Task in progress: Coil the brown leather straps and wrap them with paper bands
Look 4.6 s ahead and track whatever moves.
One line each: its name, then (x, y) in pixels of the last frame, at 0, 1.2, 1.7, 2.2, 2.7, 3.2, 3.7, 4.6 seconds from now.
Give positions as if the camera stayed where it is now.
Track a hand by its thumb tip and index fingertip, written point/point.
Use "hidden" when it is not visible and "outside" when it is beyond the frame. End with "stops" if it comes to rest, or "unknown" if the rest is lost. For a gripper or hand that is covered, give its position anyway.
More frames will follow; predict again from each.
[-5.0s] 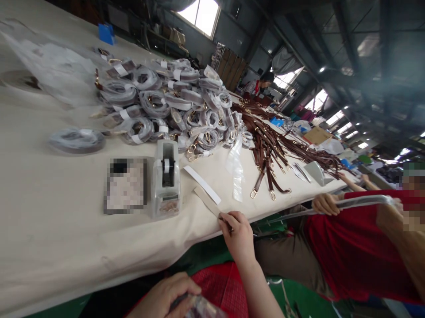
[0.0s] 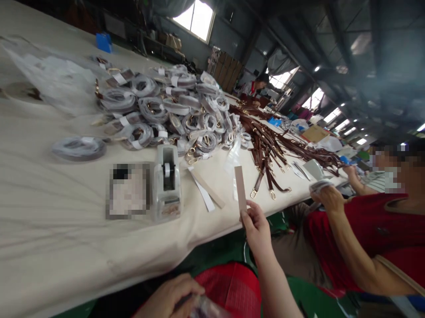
paper band: (240, 190) outside outside outside outside outside outside (216, 302)
right hand: (243, 210)/(244, 202) outside unknown

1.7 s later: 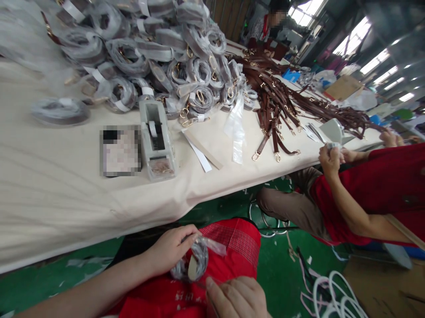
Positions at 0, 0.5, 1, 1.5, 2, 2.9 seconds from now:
coiled strap in plastic sleeve: (190, 260) (190, 259) (190, 260) (189, 262) (190, 261) (194, 269)
paper band: (222, 290) (208, 286) (214, 287) (223, 264) (216, 262) (210, 243)
left hand: (200, 234)/(201, 242) (202, 236)/(199, 242) (200, 236)/(201, 243) (202, 238)/(204, 244) (202, 238)/(205, 240) (206, 249)/(197, 263)

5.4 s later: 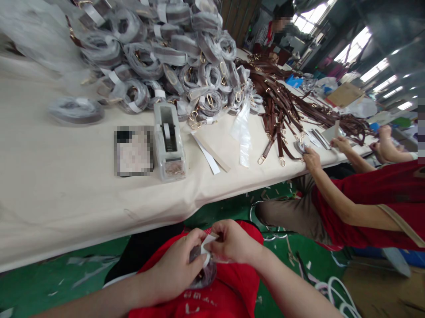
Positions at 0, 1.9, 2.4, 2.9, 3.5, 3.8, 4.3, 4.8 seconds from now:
coiled strap in plastic sleeve: (203, 268) hidden hidden (188, 250) (186, 259) (183, 259) (179, 260) (177, 261)
paper band: (208, 246) hidden hidden (184, 245) (191, 245) (189, 245) (190, 244) (186, 243)
piece of clear tape: hidden hidden (164, 163) (186, 194) (191, 252) (190, 248) hidden hidden
right hand: (207, 249)/(211, 250) (188, 157)/(182, 162) (170, 166)/(172, 173) (185, 192)/(189, 201) (195, 252)/(195, 270) (193, 248)/(192, 265) (190, 245)/(190, 263) (184, 250)/(184, 276)

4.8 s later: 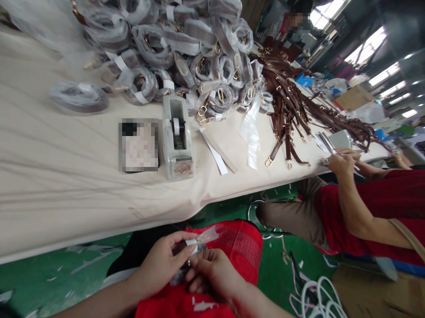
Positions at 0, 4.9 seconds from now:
left hand: (196, 249)/(198, 239) (213, 227)/(213, 227)
right hand: (190, 253)/(188, 278) (213, 247)/(206, 226)

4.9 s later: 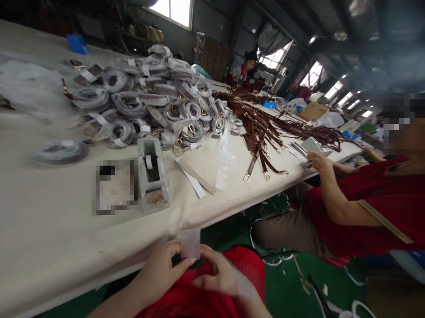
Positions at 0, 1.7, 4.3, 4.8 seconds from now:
clear plastic sleeve: (191, 245) hidden hidden (207, 278)
brown leather strap with buckle: hidden (262, 155) (213, 193) (218, 220)
right hand: (194, 280)/(187, 257) (258, 161)/(261, 160) (202, 169)/(213, 192) (198, 262)/(196, 259)

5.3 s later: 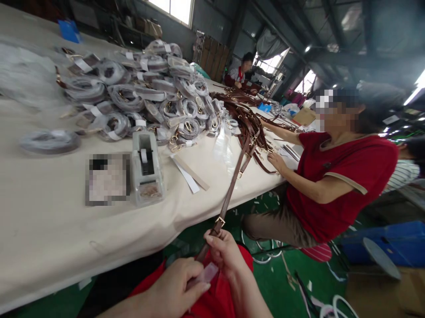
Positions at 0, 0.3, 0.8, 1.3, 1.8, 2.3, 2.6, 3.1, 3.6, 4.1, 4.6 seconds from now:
clear plastic sleeve: (206, 275) (207, 277) (191, 255) (186, 264) (191, 264) (197, 269) (199, 278) (201, 271) (198, 277) (201, 271) (199, 279)
brown leather strap with buckle: (220, 222) (217, 222) (268, 211) (282, 210) (294, 212) (282, 209) (283, 207) (284, 206) (288, 209) (277, 204) (283, 207)
left hand: (205, 286)/(189, 292) (208, 286)/(194, 298) (194, 261)/(182, 270) (194, 265)/(188, 280) (190, 273)/(182, 279) (201, 268)/(194, 279) (205, 281)/(202, 291) (203, 263)/(203, 286) (203, 268)/(201, 289) (207, 263)/(211, 283) (204, 266)/(195, 294)
right hand: (208, 237)/(206, 240) (202, 246)/(198, 243) (245, 230)/(234, 231) (270, 244)/(263, 240) (296, 257)/(284, 250) (280, 247)/(272, 244) (279, 232)/(273, 230) (284, 232)/(278, 231) (299, 250)/(292, 253) (287, 240)/(281, 243) (297, 244)/(290, 250)

